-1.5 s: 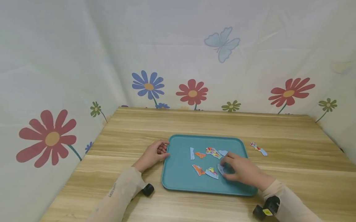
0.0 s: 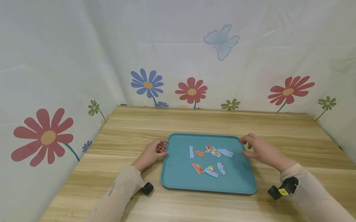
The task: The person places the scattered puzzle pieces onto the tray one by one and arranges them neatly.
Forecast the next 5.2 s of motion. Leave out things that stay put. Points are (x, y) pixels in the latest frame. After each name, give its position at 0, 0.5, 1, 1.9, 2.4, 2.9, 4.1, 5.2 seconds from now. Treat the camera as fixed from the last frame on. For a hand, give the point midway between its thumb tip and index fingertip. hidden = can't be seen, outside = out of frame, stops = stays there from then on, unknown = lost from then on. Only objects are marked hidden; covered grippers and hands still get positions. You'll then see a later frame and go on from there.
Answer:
long blue puzzle piece with colorful pattern: (256, 145) (256, 145) (255, 144) (254, 144) (253, 144) (256, 139) (243, 146) (232, 161)
right hand: (236, 147) (242, 142) (247, 144) (247, 144) (247, 144) (248, 139) (235, 147) (227, 160)

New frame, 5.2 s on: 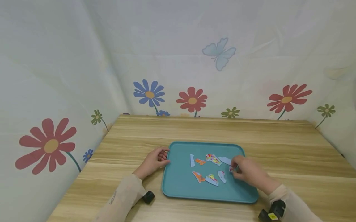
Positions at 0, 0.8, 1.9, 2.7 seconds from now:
right hand: (228, 169) (227, 172) (223, 171) (208, 176)

